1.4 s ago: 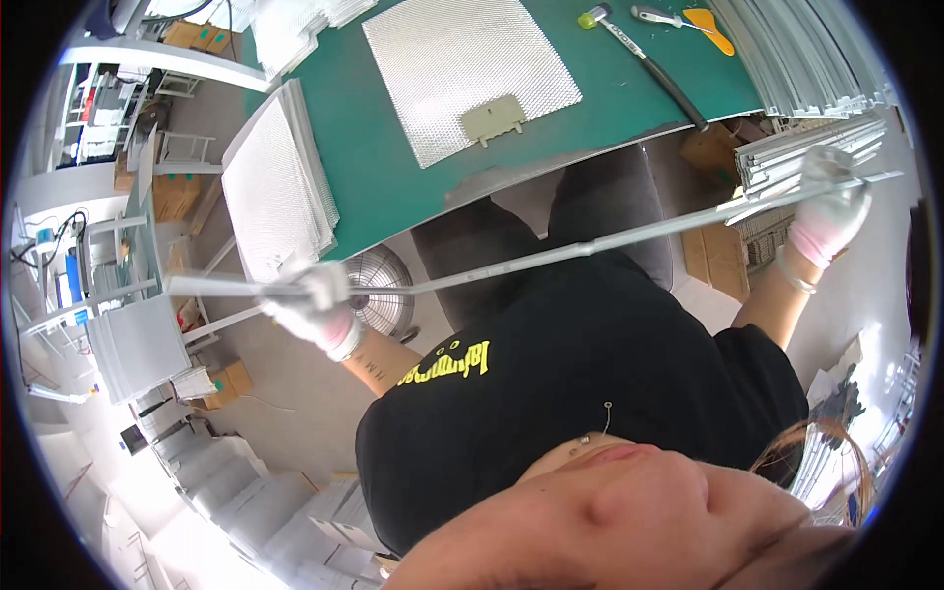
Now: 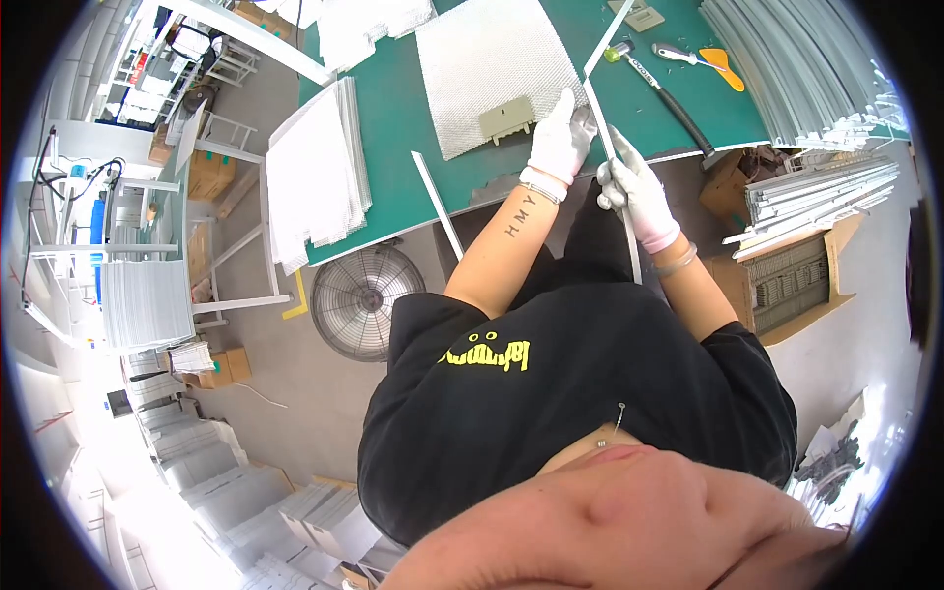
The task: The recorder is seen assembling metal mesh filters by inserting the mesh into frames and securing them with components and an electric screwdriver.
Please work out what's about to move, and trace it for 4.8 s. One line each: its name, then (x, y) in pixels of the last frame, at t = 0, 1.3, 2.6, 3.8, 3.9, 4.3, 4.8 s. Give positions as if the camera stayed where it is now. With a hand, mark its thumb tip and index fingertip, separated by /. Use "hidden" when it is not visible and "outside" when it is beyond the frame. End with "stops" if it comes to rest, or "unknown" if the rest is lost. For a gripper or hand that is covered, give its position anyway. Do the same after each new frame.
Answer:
aluminium frame strip: (612, 162) (604, 153) (616, 197) (513, 143) (503, 137) (504, 138) (476, 127)
metal mesh sheet with latch: (494, 71) (494, 71) (407, 71) outside (438, 18) (460, 46) (443, 67)
left hand: (555, 95)/(568, 93) (560, 96)/(575, 91) (354, 228)/(332, 199) (414, 137)/(396, 107) (358, 101)/(340, 90) (402, 127)/(393, 131) (313, 133)/(311, 108)
right hand: (609, 158)/(601, 130) (584, 125)/(579, 99) (568, 126)/(550, 101) (577, 52)/(567, 26) outside (574, 31)/(568, 19) outside

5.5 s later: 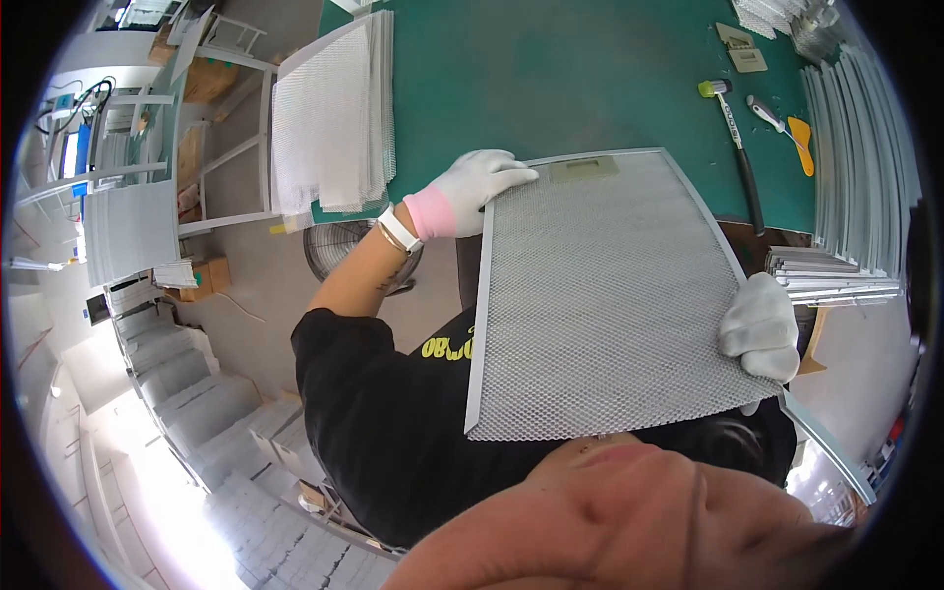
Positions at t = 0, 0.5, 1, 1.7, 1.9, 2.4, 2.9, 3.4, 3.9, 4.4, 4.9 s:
aluminium frame strip: (590, 153) (644, 150) (606, 151) (589, 134) (587, 146) (565, 144) (603, 159) (570, 192) (570, 208) (557, 159) (546, 174)
metal mesh sheet with latch: (605, 288) (605, 292) (607, 234) (609, 267) (609, 286) (594, 244) (596, 122) (596, 111) (592, 139) (557, 159) (546, 174)
left hand: (497, 210)/(524, 177) (593, 184)/(612, 151) (416, 203)/(507, 164) (511, 271)/(538, 250) (508, 214)/(529, 181) (459, 309)/(480, 240) (402, 152)/(398, 141) (432, 92)/(421, 109) (450, 104)/(427, 81) (471, 129)/(452, 108) (490, 155)/(464, 128)
right hand: (755, 394)/(738, 346) (723, 410)/(740, 347) (795, 284)/(774, 224) (624, 371)/(664, 293) (736, 323)/(744, 276) (779, 277)/(764, 243) (789, 109)/(867, 80) (806, 73)/(782, 4) (763, 94)/(702, 38) (704, 110)/(624, 82) (679, 151)/(580, 92)

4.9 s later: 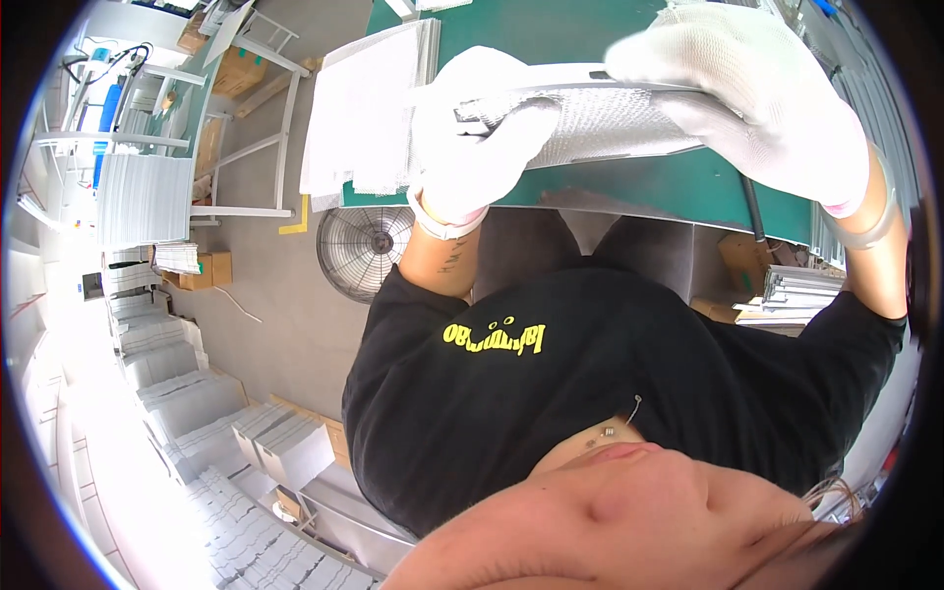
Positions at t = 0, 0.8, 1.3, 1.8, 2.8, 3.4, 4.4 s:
aluminium frame strip: (597, 125) (638, 244) (635, 235) (608, 175) (576, 79) (569, 85) (598, 79)
metal mesh sheet with latch: (597, 125) (638, 244) (635, 235) (608, 175) (577, 84) (570, 90) (598, 79)
left hand: (546, 118)/(530, 90) (526, 189)/(529, 172) (530, 198)/(532, 175) (545, 225)/(556, 217) (510, 52)/(443, 29) (495, 65)/(448, 36) (466, 52)/(444, 29)
right hand: (696, 107)/(631, 54) (674, 363)/(635, 337) (699, 334)/(647, 325) (705, 259)/(640, 223) (654, 30)/outside (662, 44)/(582, 12) (733, 30)/outside

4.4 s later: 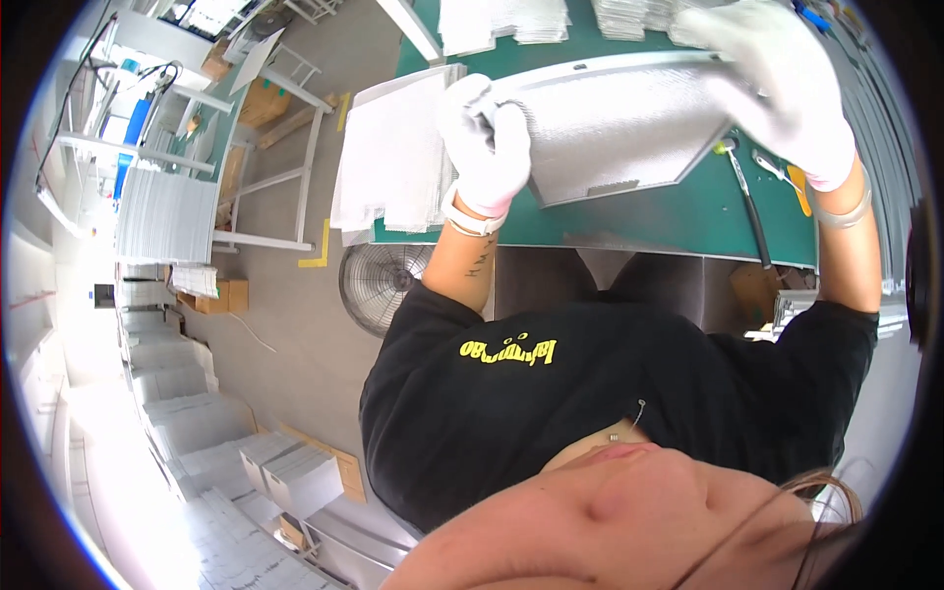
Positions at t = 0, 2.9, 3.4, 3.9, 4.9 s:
aluminium frame strip: (612, 130) (584, 97) (584, 94) (586, 93) (558, 105)
metal mesh sheet with latch: (612, 130) (579, 100) (578, 98) (581, 95) (559, 102)
grey electric screwdriver: hidden hidden hidden (732, 53) (685, 35)
left hand: (495, 105)/(477, 83) (725, 134)/(713, 132) (727, 133)/(719, 134) (731, 132)/(720, 135) (729, 140)/(724, 130)

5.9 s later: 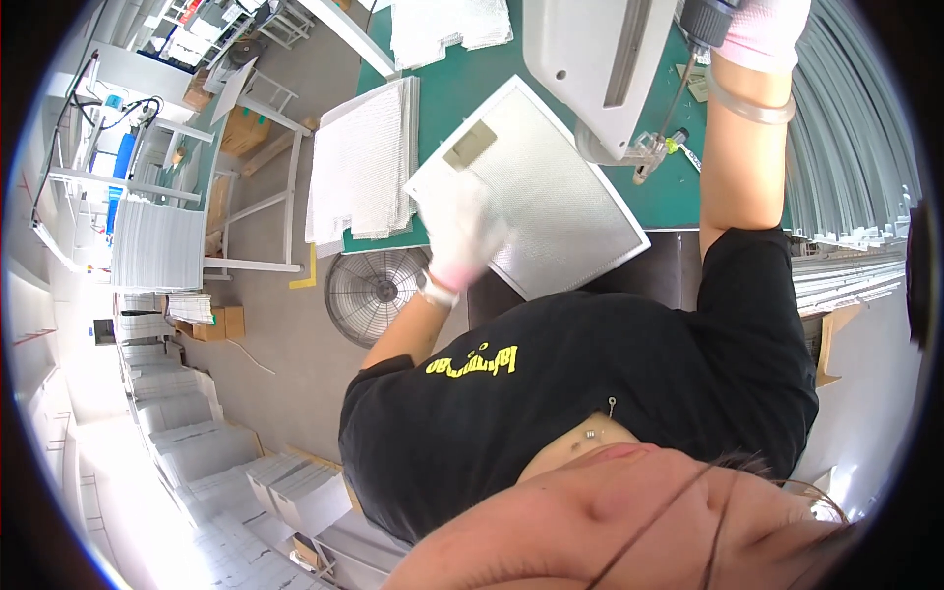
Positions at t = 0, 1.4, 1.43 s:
aluminium frame strip: (528, 192) (656, 259) (662, 263)
metal mesh sheet with latch: (528, 192) (673, 277) (679, 282)
grey electric screwdriver: (619, 59) (623, 126) (636, 129)
left hand: (497, 220)/(493, 198) (646, 256)/(653, 220) (647, 257)/(654, 221)

